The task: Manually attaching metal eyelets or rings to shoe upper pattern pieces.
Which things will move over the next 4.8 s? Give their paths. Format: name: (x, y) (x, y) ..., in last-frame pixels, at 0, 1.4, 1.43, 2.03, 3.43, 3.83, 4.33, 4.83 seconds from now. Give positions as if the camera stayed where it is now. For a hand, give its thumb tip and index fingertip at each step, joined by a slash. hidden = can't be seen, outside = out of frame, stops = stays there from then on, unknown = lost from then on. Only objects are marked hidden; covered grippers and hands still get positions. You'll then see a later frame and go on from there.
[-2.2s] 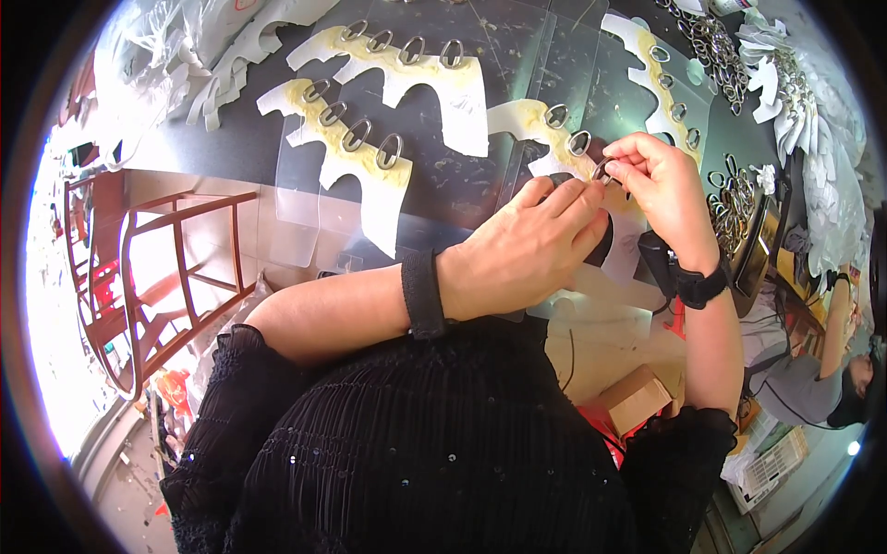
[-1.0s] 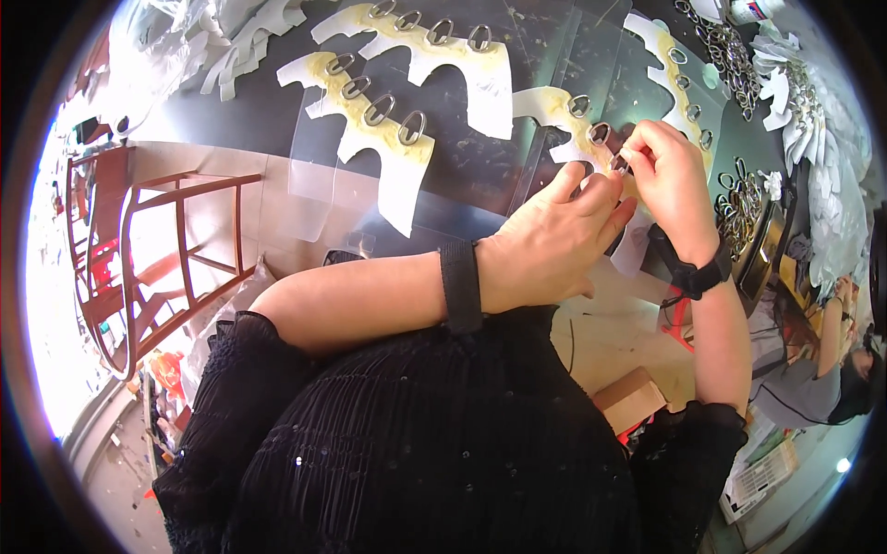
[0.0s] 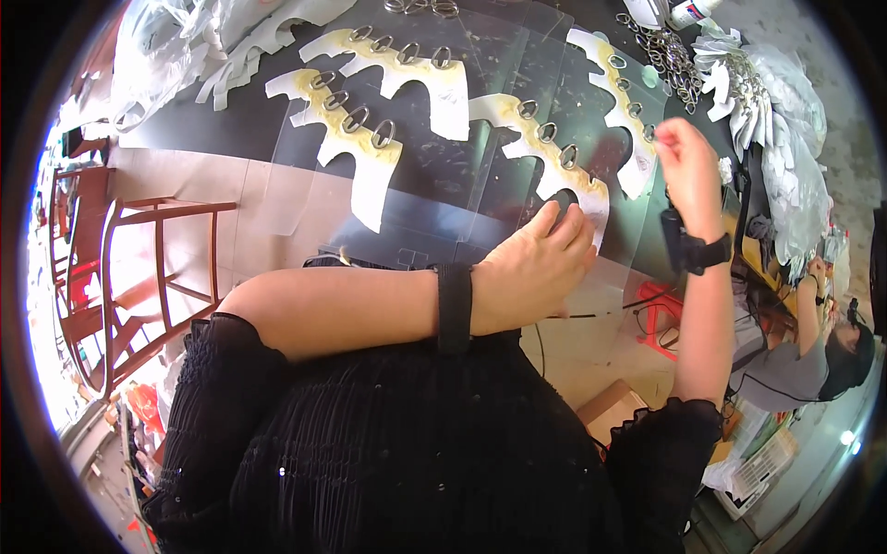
left hand: (558, 306)/(585, 243) (557, 294)/(594, 238) (557, 295)/(594, 238) (562, 298)/(600, 240) (561, 296)/(605, 239) (580, 305)/(616, 242) (548, 334)/(583, 275) (306, 210)/(315, 151)
right hand: (653, 146)/(656, 132) (597, 166)/(603, 164) (596, 166)/(602, 165) (594, 167)/(602, 166) (596, 167)/(604, 165) (603, 167)/(615, 164) (607, 163)/(615, 156) (588, 224)/(604, 218)

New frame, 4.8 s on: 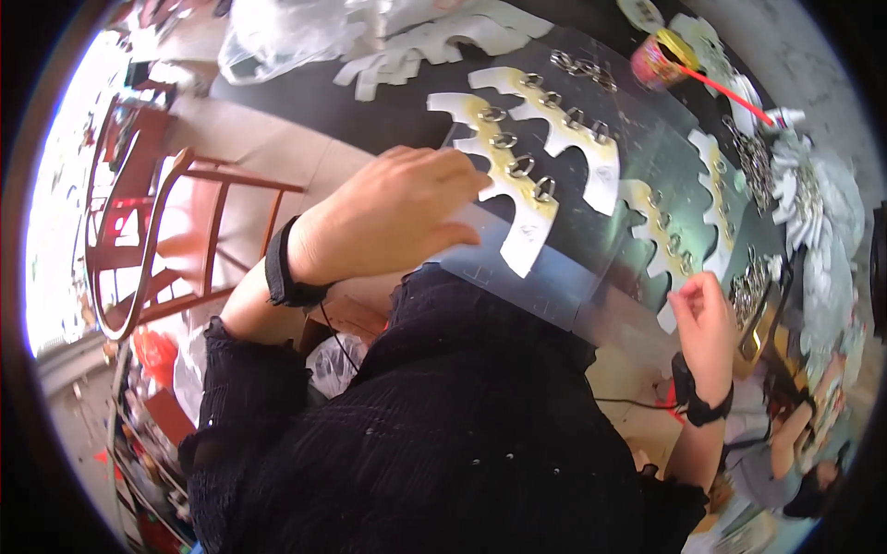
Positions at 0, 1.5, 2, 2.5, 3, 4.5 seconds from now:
white shoe upper piece: (661, 244) (581, 250) (408, 133) (412, 130) (401, 135) (401, 135)
white shoe upper piece: (719, 205) (719, 205) (719, 205) (719, 205) (719, 205) (658, 239)
oval metal ring: (674, 242) hidden (424, 126) (425, 119) hidden (411, 120)
oval metal ring: (686, 262) (627, 254) (445, 138) (450, 128) hidden (445, 128)
left hand: (471, 241)/(494, 189) (524, 156)/(559, 130) (350, 85)/(366, 60) (341, 90)/(326, 87) (315, 102)/(306, 102) (670, 270)/(669, 282)
right hand: (672, 301)/(686, 299) (644, 309)/(650, 299) (449, 195)/(448, 180) (462, 189)/(464, 178) (519, 220)/(516, 190) (670, 324)/(693, 297)

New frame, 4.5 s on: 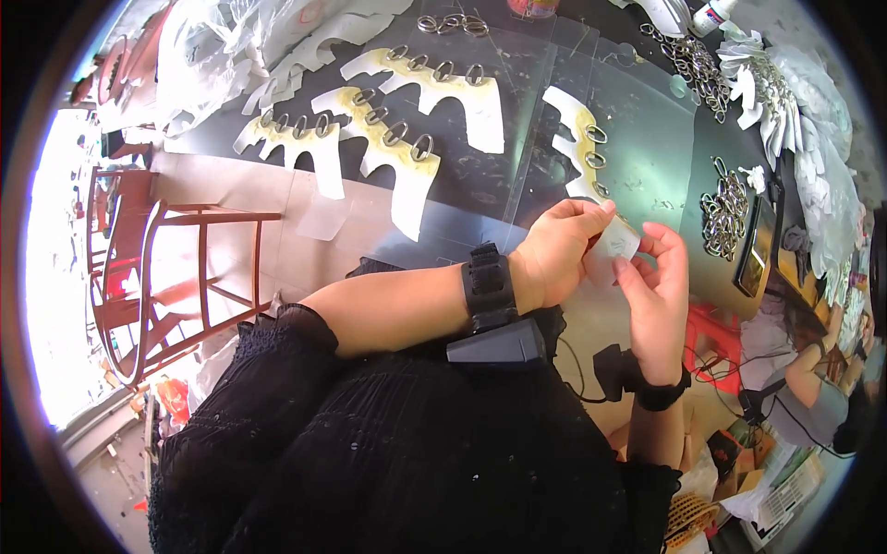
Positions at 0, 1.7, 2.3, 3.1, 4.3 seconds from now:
white shoe upper piece: (585, 169) (583, 190) (580, 187) (581, 183) (579, 173)
oval metal ring: hidden (610, 241) (611, 234) (607, 233) (607, 221)
left hand: (606, 199)/(613, 214) (599, 238)/(603, 216) (599, 230)/(600, 211) (599, 233)/(602, 212) (598, 226)/(598, 195)
right hand: (620, 261)/(645, 225) (627, 238)/(618, 230) (627, 235)/(629, 215) (615, 234)/(610, 224) (620, 226)/(623, 216)

